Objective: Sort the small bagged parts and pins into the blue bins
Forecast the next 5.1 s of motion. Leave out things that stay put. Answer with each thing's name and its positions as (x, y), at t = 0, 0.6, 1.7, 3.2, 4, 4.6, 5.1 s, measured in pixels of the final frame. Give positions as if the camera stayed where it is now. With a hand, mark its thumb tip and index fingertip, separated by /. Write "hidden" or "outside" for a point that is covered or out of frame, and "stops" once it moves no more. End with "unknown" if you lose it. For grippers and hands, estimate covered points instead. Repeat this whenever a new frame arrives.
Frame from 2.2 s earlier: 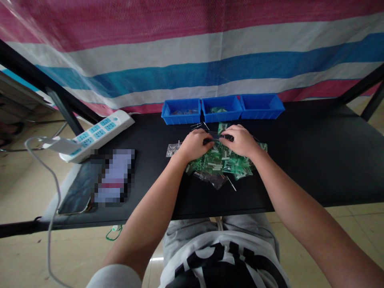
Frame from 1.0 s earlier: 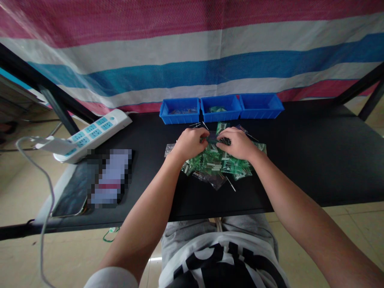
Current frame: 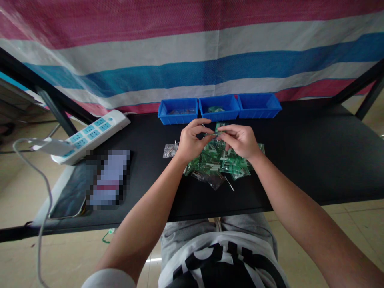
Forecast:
small bag of green parts: (217, 134) (216, 130) (224, 110) hidden hidden hidden hidden
small bag of green parts: hidden hidden hidden (226, 148) (217, 130) (219, 131) (218, 127)
left hand: (213, 134)/(213, 134) (216, 135)/(211, 128) (200, 130)/(201, 127) (208, 134)/(210, 133) (205, 133)/(205, 137) (214, 135)/(215, 132) (206, 126)/(202, 119)
right hand: (219, 135)/(215, 131) (217, 134)/(221, 134) (229, 112)/(227, 108) (221, 142)/(230, 140) (226, 122)/(226, 125) (232, 118)/(221, 130) (226, 126)/(229, 119)

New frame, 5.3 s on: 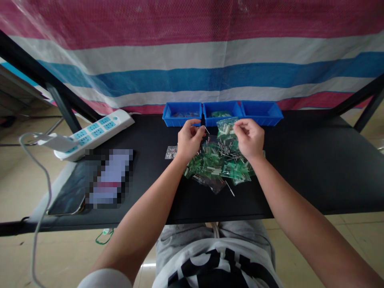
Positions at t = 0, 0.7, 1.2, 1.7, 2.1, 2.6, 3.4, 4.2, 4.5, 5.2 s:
small bag of green parts: (227, 127) (218, 114) hidden hidden hidden hidden hidden hidden hidden hidden
small bag of green parts: hidden hidden hidden hidden (213, 151) (221, 136) (220, 131) (220, 110) (217, 113) hidden
left hand: (204, 127)/(201, 123) (208, 133)/(207, 131) (213, 146)/(215, 142) (213, 147)/(211, 141) (206, 144)/(210, 143) (217, 140)/(216, 127) (214, 137)/(209, 125) (201, 127)/(199, 123) (203, 131)/(203, 126) (203, 144)/(210, 140)
right hand: (236, 125)/(235, 127) (225, 122)/(224, 118) (220, 147)/(218, 141) (218, 149)/(217, 143) (219, 147)/(218, 142) (220, 140)/(223, 139) (223, 135)/(227, 121) (225, 116)/(225, 110) (225, 121)/(225, 116) (228, 136)/(225, 137)

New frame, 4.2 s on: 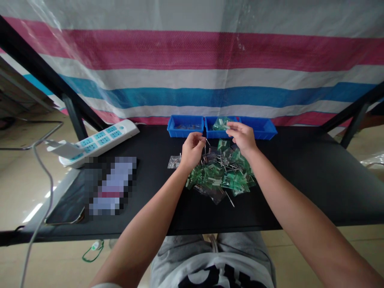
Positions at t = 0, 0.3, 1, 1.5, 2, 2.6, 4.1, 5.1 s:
small clear bag of metal parts: hidden hidden hidden (213, 156) (217, 154) (222, 150) (193, 126) hidden
left hand: (204, 140)/(202, 136) (205, 143)/(205, 138) (205, 155)/(211, 151) (210, 158)/(211, 154) (219, 151)/(215, 145) (211, 147)/(211, 142) (187, 137)/(186, 123) (200, 144)/(197, 127)
right hand: (225, 130)/(225, 125) (226, 135)/(225, 130) (229, 149)/(225, 149) (227, 149)/(224, 150) (221, 154)/(219, 154) (229, 152)/(225, 146) (224, 156)/(220, 148) (230, 150)/(226, 143)

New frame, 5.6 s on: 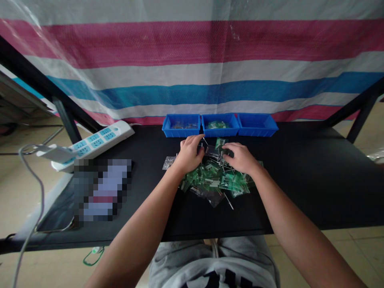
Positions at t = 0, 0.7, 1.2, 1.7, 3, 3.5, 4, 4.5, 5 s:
small clear bag of metal parts: hidden hidden hidden hidden (223, 150) (224, 150) (221, 148) (174, 115) (184, 122)
left hand: (201, 148)/(205, 136) (205, 153)/(212, 143) (208, 158)/(216, 146) (205, 155)/(213, 144) (217, 156)/(214, 143) (217, 158)/(224, 148) (216, 156)/(222, 147) (184, 137)/(176, 118) (189, 139)/(178, 121)
right hand: (224, 155)/(220, 149) (232, 150)/(227, 145) (229, 151)/(228, 147) (228, 149)/(228, 146) (226, 141)/(229, 145) (227, 142)/(230, 141) (224, 144)/(229, 137) (226, 143)/(229, 138) (229, 142)/(230, 139)

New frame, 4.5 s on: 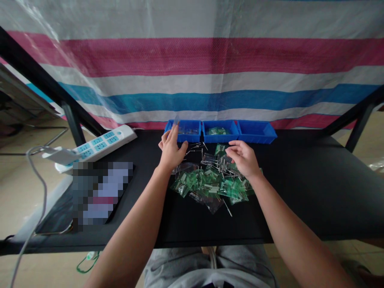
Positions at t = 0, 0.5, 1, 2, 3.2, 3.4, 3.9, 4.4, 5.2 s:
small clear bag of metal parts: (176, 121) (185, 128) hidden hidden hidden hidden hidden hidden hidden
small clear bag of metal parts: hidden hidden hidden hidden (218, 152) (218, 152) (218, 152) (216, 147) (187, 131)
left hand: (185, 142)/(178, 124) (190, 145)/(180, 126) (190, 144)/(184, 129) (203, 157)/(209, 154) (213, 154)/(215, 154) (213, 155)/(215, 159) (213, 155)/(214, 153) (210, 151)/(211, 148) (186, 144)/(178, 126)
right hand: (226, 150)/(228, 145) (228, 148)/(230, 145) (230, 154)/(225, 151) (228, 156)/(229, 157) (222, 154)/(224, 150) (220, 157)/(221, 151) (219, 155)/(219, 154) (222, 152)/(223, 159) (225, 153)/(225, 156)

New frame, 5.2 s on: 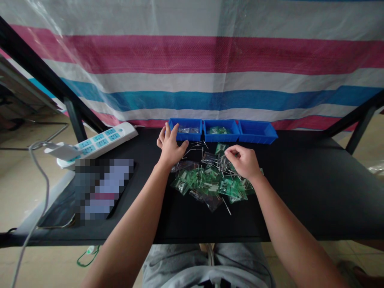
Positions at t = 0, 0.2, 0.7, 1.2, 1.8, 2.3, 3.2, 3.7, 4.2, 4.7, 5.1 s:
small clear bag of metal parts: (209, 158) (209, 158) (209, 158) (209, 158) (211, 160) (218, 152) (220, 148) (218, 150) (218, 147) (201, 132) (178, 114)
left hand: (187, 142)/(179, 125) (184, 140)/(176, 124) (204, 155)/(211, 150) (203, 156)/(211, 150) (207, 164)/(211, 153) (217, 153)/(218, 151) (206, 154)/(207, 142) (215, 156)/(215, 143) (215, 149)/(209, 149) (201, 148)/(201, 137) (187, 136)/(179, 119)
right hand: (226, 152)/(225, 156) (231, 149)/(230, 152) (233, 151)/(228, 150) (233, 151)/(229, 150) (232, 152)/(227, 150) (220, 157)/(218, 153) (229, 158)/(226, 149) (223, 158)/(222, 154) (225, 149)/(226, 148) (225, 154)/(225, 153) (226, 154)/(225, 153)

